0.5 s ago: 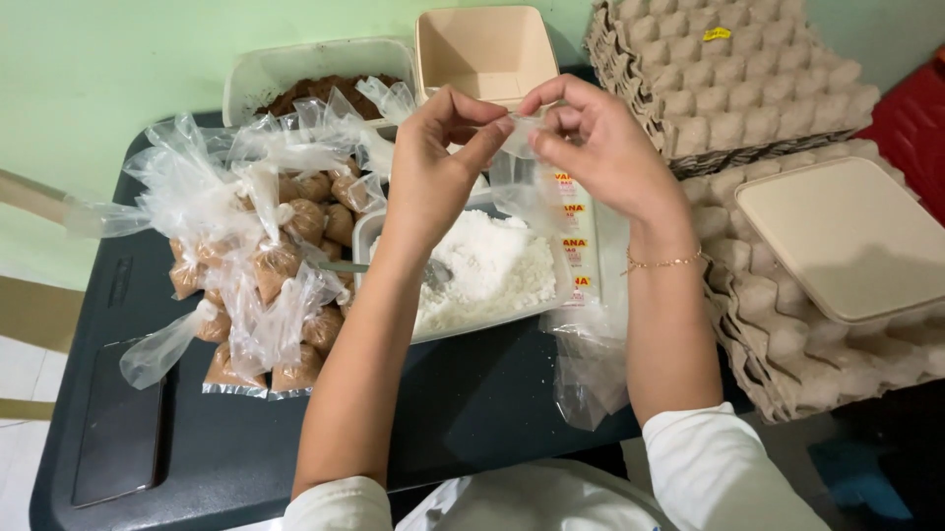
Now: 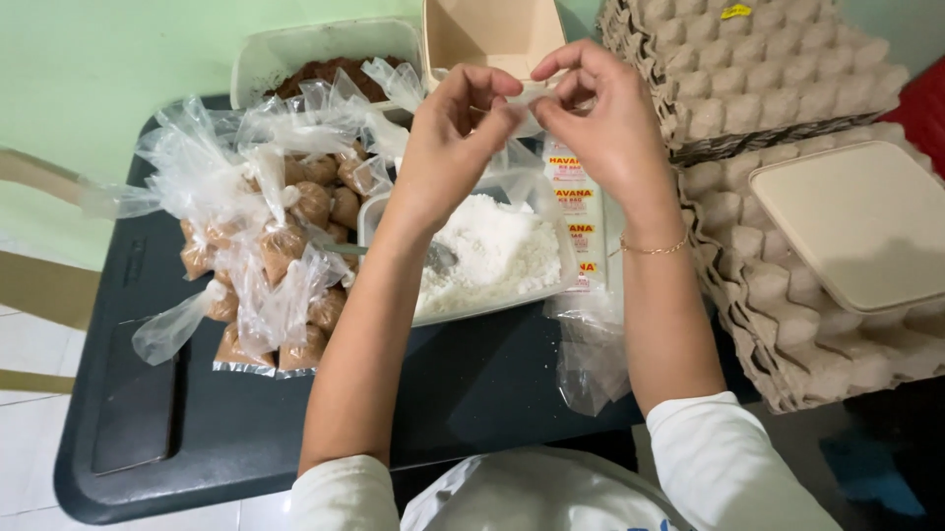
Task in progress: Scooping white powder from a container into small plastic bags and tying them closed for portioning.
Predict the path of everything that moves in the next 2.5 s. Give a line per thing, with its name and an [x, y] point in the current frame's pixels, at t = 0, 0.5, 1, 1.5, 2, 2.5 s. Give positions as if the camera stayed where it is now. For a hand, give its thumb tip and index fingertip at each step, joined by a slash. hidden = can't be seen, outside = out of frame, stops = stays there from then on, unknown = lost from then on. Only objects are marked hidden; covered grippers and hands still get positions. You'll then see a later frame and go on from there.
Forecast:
small clear plastic bag: [529, 130] [510, 122] [486, 125] [503, 149] [484, 160] [478, 190]
left hand: [518, 107]/[513, 96] [494, 117]/[493, 99] [465, 110]/[462, 98] [470, 163]/[467, 152] [449, 185]/[457, 170] [441, 192]/[449, 182]
right hand: [535, 106]/[535, 82] [527, 124]/[530, 91] [499, 150]/[522, 102] [504, 166]/[532, 123] [505, 159]/[498, 149] [480, 194]/[494, 183]

